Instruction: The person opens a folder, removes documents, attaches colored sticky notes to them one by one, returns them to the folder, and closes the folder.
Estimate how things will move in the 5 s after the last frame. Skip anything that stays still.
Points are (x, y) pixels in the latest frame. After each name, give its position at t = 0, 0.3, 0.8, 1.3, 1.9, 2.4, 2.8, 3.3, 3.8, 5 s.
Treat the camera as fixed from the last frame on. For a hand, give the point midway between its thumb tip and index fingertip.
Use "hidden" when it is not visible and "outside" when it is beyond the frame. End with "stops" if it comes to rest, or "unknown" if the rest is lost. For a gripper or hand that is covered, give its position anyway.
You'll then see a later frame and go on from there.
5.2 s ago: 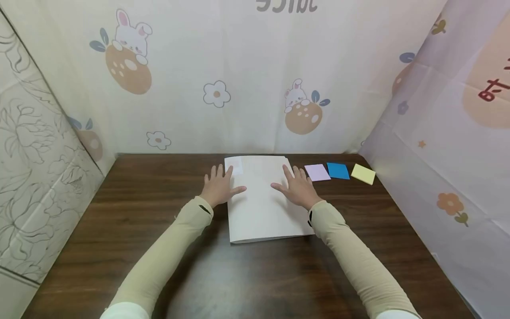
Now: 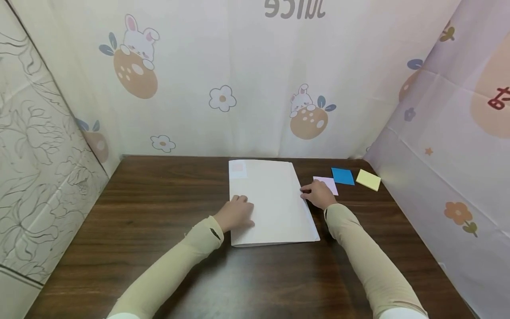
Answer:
white folder: (269, 201) (269, 201) (269, 200) (267, 190) (248, 196) (235, 197) (231, 199) (230, 199) (231, 202) (231, 204)
left hand: (259, 218) (270, 236) (268, 232) (261, 225) (245, 219) (228, 212) (196, 193) (167, 189) (163, 213) (188, 218)
right hand: (309, 194) (309, 194) (310, 193) (310, 193) (297, 198) stops

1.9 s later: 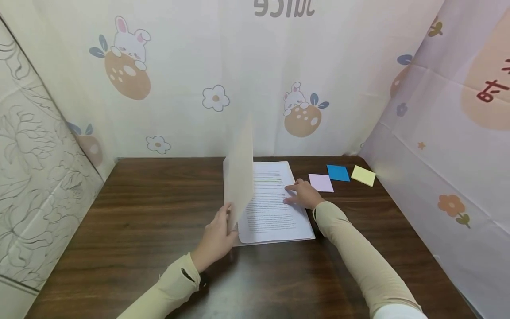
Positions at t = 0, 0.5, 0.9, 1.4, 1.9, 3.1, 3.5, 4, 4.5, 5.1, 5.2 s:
white folder: (243, 195) (230, 196) (226, 197) (225, 197) (226, 201) stops
left hand: (240, 218) (223, 210) (191, 193) (160, 189) (158, 214) (183, 219) (184, 208) (193, 194) (212, 188) (226, 187) (228, 187)

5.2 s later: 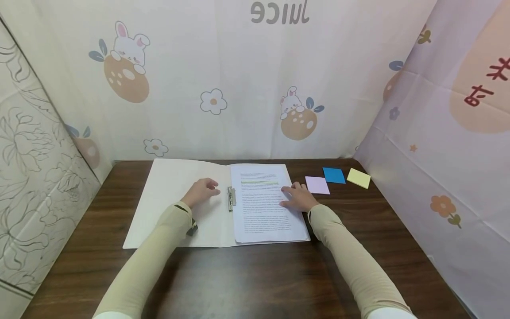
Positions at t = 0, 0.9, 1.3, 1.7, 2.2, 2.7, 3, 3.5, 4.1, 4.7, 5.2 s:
left hand: (225, 189) (234, 198) (235, 205) (236, 204) (236, 202) (234, 199) (234, 199) (233, 198) (233, 199) (235, 192) (236, 187)

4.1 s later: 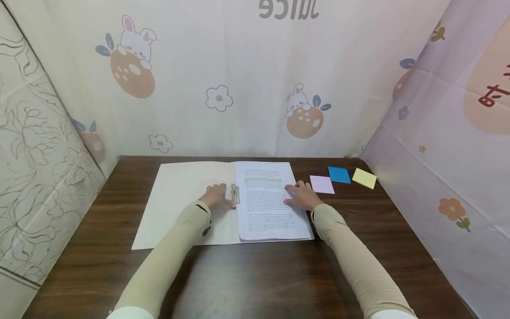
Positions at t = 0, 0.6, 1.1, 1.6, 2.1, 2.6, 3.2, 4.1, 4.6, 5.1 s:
white folder: (228, 212) (228, 205) (229, 203) (228, 204) (227, 204) (227, 210) (227, 196) stops
left hand: (237, 196) (239, 189) (241, 185) (239, 179) (240, 180) (242, 194) (245, 205) (252, 211) (252, 211) (253, 217)
right hand: (293, 194) (293, 194) (293, 195) (294, 197) (297, 199) (298, 198) (298, 197) (303, 196) (305, 195) (309, 194)

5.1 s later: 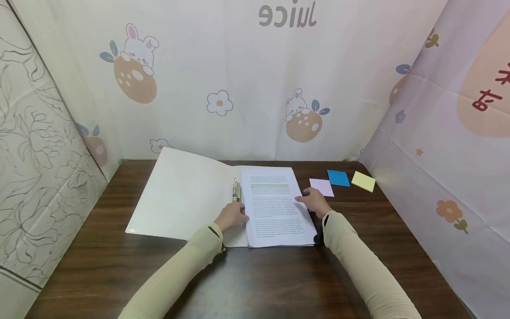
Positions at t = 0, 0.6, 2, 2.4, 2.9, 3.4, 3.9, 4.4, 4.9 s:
white folder: (227, 197) (227, 197) (227, 197) (227, 197) (231, 202) (230, 202) (229, 204) (214, 202) (194, 200)
left hand: (253, 219) (255, 218) (207, 190) (180, 191) (164, 198) (164, 200) (160, 192) (137, 180) (107, 176)
right hand: (309, 196) (308, 202) (307, 205) stops

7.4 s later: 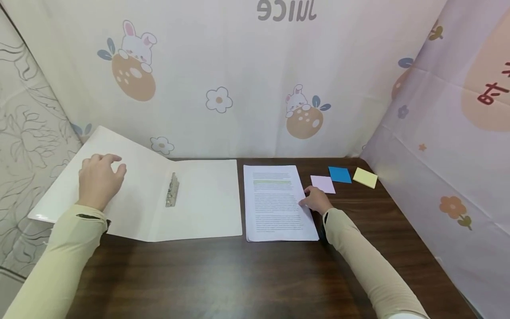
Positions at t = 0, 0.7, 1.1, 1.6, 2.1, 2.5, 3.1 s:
left hand: (124, 163) (177, 170) (197, 176) (216, 183) (231, 189) (238, 195) (245, 201)

